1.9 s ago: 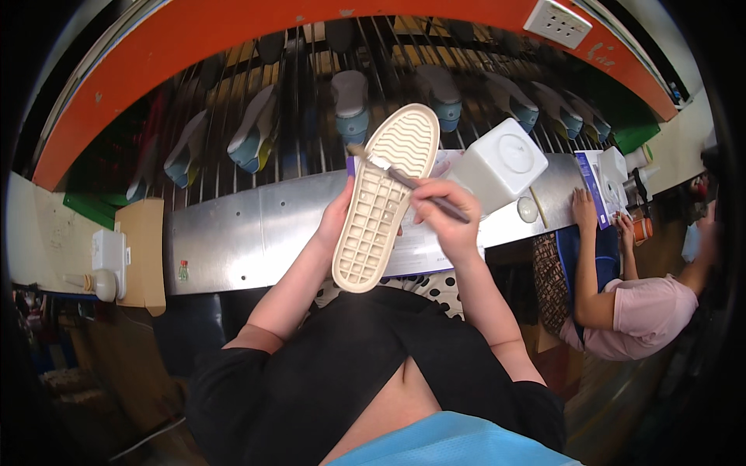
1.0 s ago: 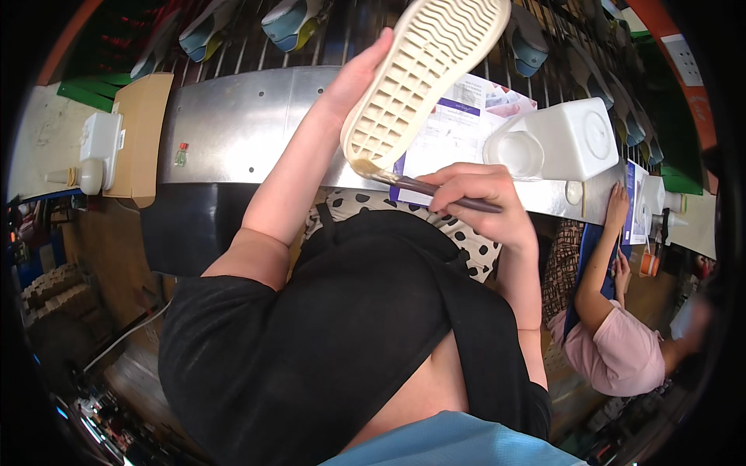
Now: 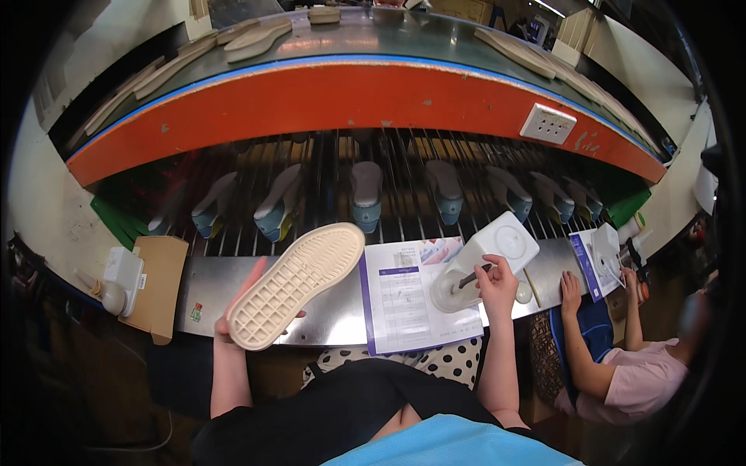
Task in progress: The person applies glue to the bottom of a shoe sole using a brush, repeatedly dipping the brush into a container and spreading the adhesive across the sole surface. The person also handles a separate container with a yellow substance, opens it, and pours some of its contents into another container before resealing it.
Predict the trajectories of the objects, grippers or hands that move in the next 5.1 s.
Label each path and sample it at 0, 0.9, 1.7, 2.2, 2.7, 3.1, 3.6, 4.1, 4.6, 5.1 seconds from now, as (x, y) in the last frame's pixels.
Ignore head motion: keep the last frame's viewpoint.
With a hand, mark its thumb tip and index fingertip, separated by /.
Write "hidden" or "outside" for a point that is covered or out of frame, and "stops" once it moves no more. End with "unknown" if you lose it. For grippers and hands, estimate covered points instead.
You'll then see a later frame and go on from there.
left hand: (223, 329)/(266, 256) outside outside outside outside (330, 334)/(317, 300) (320, 266)/(307, 240) stops
right hand: (475, 270)/(482, 261) (496, 327)/(505, 314) (441, 385)/(439, 377) (422, 374)/(418, 368) (400, 367)/(396, 362) (402, 366)/(401, 364) (405, 357)/(402, 356) (399, 356)/(402, 350) (383, 397)/(387, 392) (378, 387)/(387, 382)

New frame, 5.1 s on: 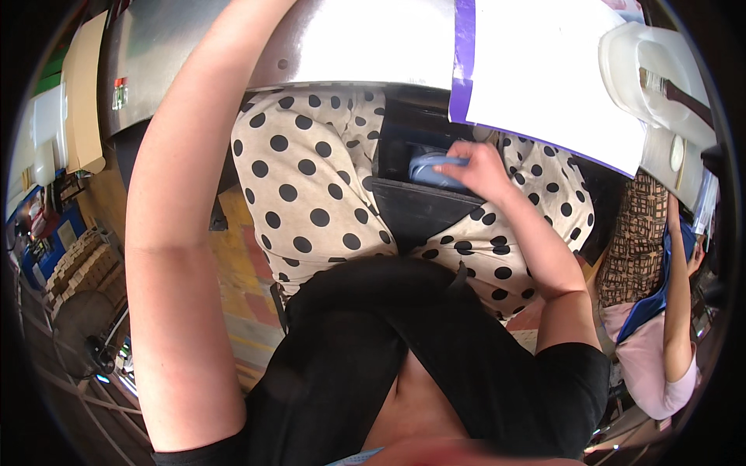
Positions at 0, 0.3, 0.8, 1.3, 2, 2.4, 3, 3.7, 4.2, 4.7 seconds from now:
blue and white insulated drink jug: (436, 174) (446, 173) (450, 170) (448, 168) (448, 172) (450, 171) (448, 167) (451, 174) (480, 170) (524, 165)
round blue jug lid: (436, 169) (446, 169) (450, 166) (449, 164) (449, 170) (452, 168) (449, 164) (452, 169) (485, 165) (537, 161)
right hand: (438, 168)/(452, 161) (451, 139)/(464, 132) (451, 128)/(464, 117) (456, 134)/(467, 126) (451, 147)/(464, 138) (447, 142)/(461, 132) (448, 123)/(457, 112) (458, 138)/(465, 130) (496, 112)/(506, 96) (525, 188)/(532, 180)

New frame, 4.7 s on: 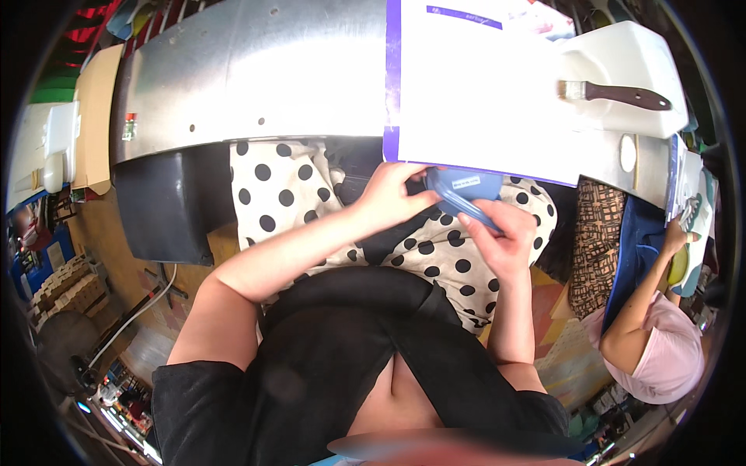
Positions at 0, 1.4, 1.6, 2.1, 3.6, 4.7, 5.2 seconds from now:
blue and white insulated drink jug: (457, 192) (406, 234) (406, 256) (236, 292) (239, 250) (284, 240) (290, 247)
round blue jug lid: (469, 186) (423, 217) (429, 237) (248, 282) (231, 248) (443, 35) (393, 45)
yellow drinking straw: hidden hidden hidden hidden hidden (250, 201) (271, 204)
left hand: (439, 202)/(444, 163) (382, 273)/(390, 171) (378, 283)/(385, 187) (225, 275)/(194, 217) (230, 187)/(241, 160) (238, 191)/(240, 172) (236, 189)/(248, 169)
right hand: (463, 212)/(469, 205) (407, 267)/(393, 194) (412, 291)/(385, 221) (262, 350)/(156, 315) (251, 363)/(215, 337) (483, 14)/(474, 6) (282, 247)/(255, 223)

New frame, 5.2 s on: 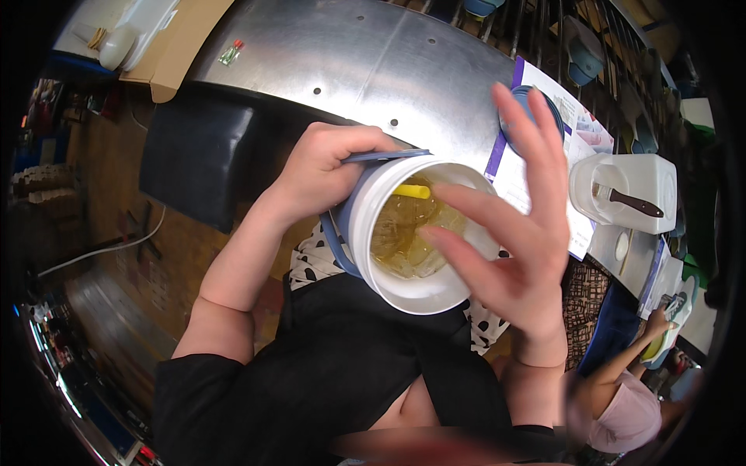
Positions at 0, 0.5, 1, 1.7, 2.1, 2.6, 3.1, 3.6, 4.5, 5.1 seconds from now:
yellow drinking straw: (409, 191) (388, 291) (393, 290) (398, 293) (398, 292) (399, 296) (398, 295) (397, 296) (397, 297) (385, 205)
left hand: (378, 164)/(402, 154) (370, 158)/(388, 147) (358, 155)/(386, 144) (380, 160)/(388, 145) (380, 160)/(388, 145) (381, 162)/(388, 147) (380, 160)/(389, 147) (379, 162)/(389, 148) (377, 162)/(389, 148) (378, 157)/(383, 145)
right hand: (460, 222)/(462, 195) (400, 395)/(409, 377) (404, 395)/(419, 385) (395, 396)/(418, 379) (393, 403)/(419, 385) (401, 390)/(426, 375) (392, 399)/(419, 383) (393, 398)/(417, 382) (395, 395)/(419, 380) (478, 207)/(495, 143)

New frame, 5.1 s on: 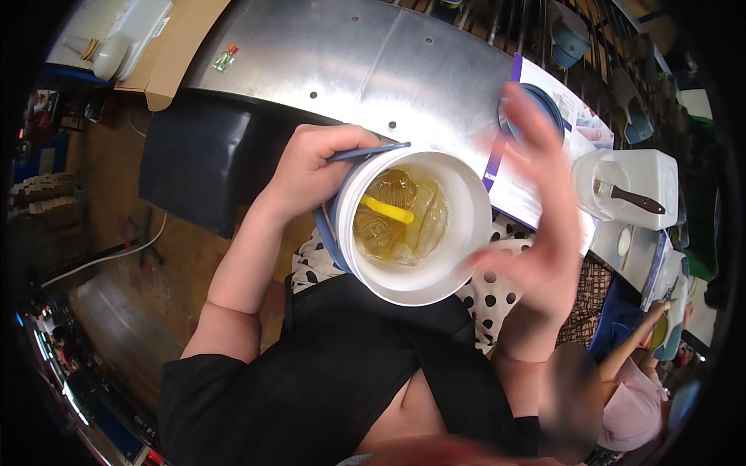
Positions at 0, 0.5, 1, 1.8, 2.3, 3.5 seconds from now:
blue and white insulated drink jug: (406, 226) (406, 205) (409, 192) (510, 252) (585, 302) (565, 290)
round blue jug lid: (533, 118) (530, 114) (550, 102) (520, 126) stops
yellow drinking straw: (387, 210) (396, 174) (400, 162) (488, 212) (606, 273) (584, 267)
left hand: (379, 162)/(383, 149) (369, 152)/(385, 142) (371, 145)/(383, 136) (519, 208)/(527, 204) (601, 276)/(603, 279) (587, 268)/(598, 278)
right hand: (481, 212)/(497, 147) (566, 119)/(566, 119) (605, 109)/(606, 104) (554, 274)/(525, 232) (563, 307)/(568, 282) (545, 292)/(545, 268)

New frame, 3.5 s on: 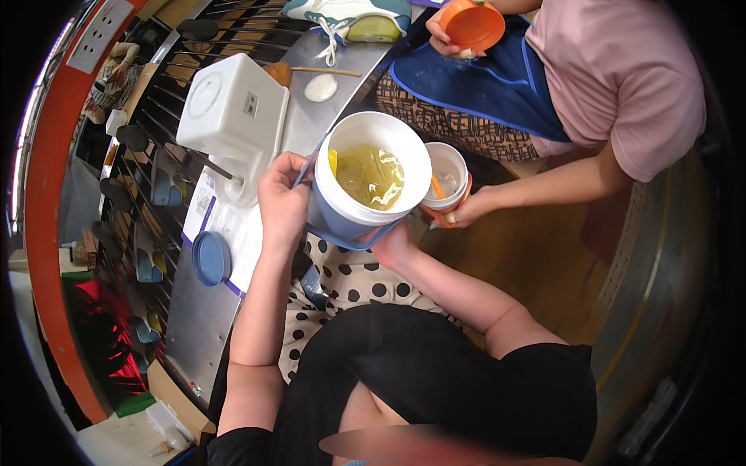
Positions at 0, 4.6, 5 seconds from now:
blue and white insulated drink jug: (365, 183) (381, 204) (378, 204)
yellow drinking straw: (333, 162) (420, 221) (414, 223)
left hand: (305, 189)/(311, 172) (318, 198)/(334, 176) (315, 199)/(332, 183)

